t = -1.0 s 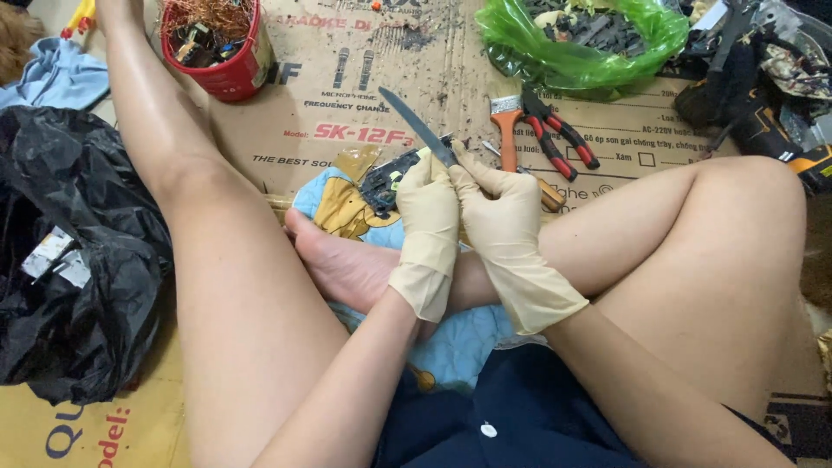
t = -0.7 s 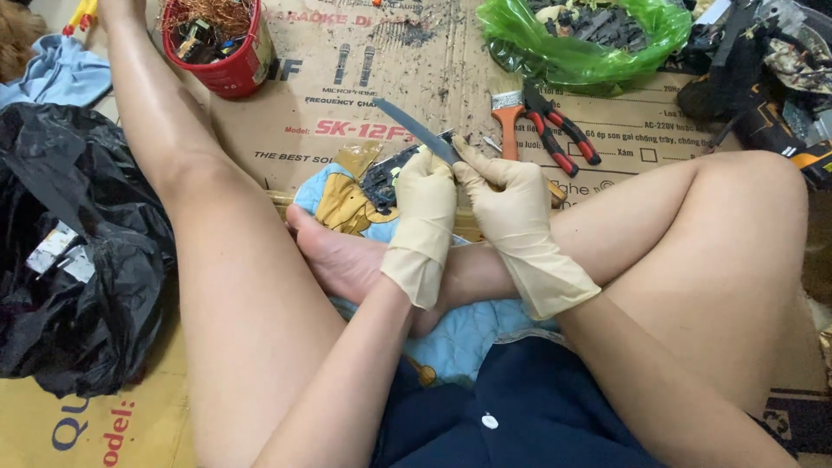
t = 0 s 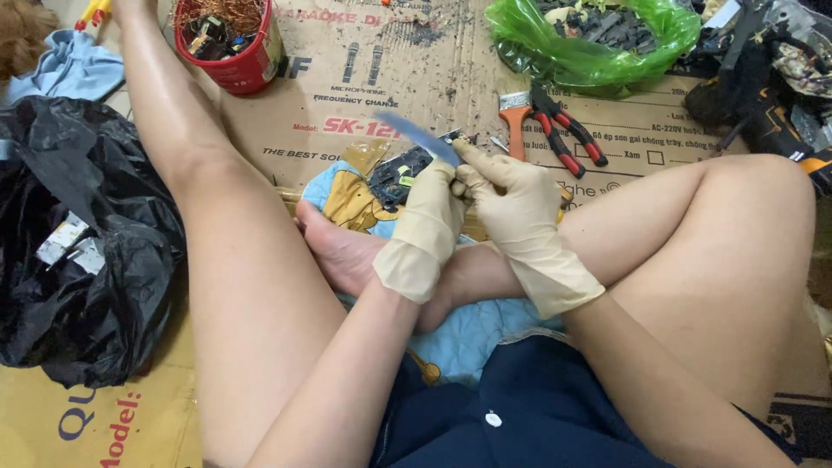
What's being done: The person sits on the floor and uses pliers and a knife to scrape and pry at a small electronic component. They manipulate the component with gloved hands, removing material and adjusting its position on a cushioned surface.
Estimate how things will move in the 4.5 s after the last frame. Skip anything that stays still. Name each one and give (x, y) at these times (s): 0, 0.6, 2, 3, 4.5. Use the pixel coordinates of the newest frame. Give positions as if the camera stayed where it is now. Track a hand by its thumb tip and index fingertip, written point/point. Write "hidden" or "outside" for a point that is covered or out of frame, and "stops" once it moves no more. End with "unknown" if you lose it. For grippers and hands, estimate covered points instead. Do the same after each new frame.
knife with yellow handle: (439, 149) hidden (424, 158) (429, 159) (461, 86)
small dark electronic component: (455, 173) (433, 169) (441, 181) (442, 188) (468, 98)
left hand: (447, 145)/(460, 165) (412, 148)/(436, 173) (434, 155)/(453, 183) (433, 147)/(449, 175) (461, 88)/(467, 94)
right hand: (458, 169)/(461, 144) outside/(589, 3) (445, 179)/(443, 152) (457, 174)/(447, 150) (481, 97)/(463, 95)

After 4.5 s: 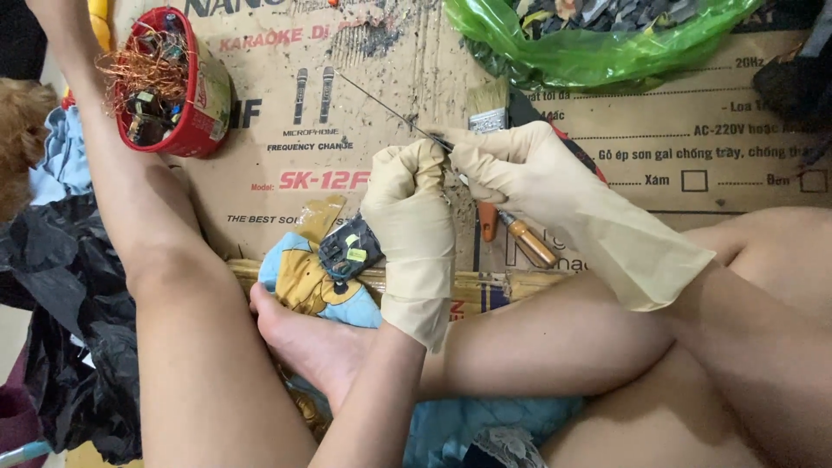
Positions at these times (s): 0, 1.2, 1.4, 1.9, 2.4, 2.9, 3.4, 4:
knife with yellow handle: (432, 137) (454, 107) (456, 107) (457, 109) (442, 110) (437, 110) (441, 106) (452, 95)
small dark electronic component: (442, 155) (456, 133) (445, 119) (438, 107) (436, 111) (439, 104) (446, 111) (459, 104)
left hand: (430, 143)/(438, 153) (451, 132)/(459, 151) (432, 117)/(439, 141) (438, 111)/(434, 107) (434, 116)/(433, 106) (439, 109)/(449, 107) (440, 120)/(453, 117) (456, 114)/(456, 156)
right hand: (460, 149)/(439, 143) (471, 130)/(471, 161) (474, 107)/(461, 143) (472, 110)/(452, 139) (461, 118)/(445, 143) (454, 133)/(441, 114) (456, 128)/(437, 133) (473, 113)/(452, 126)

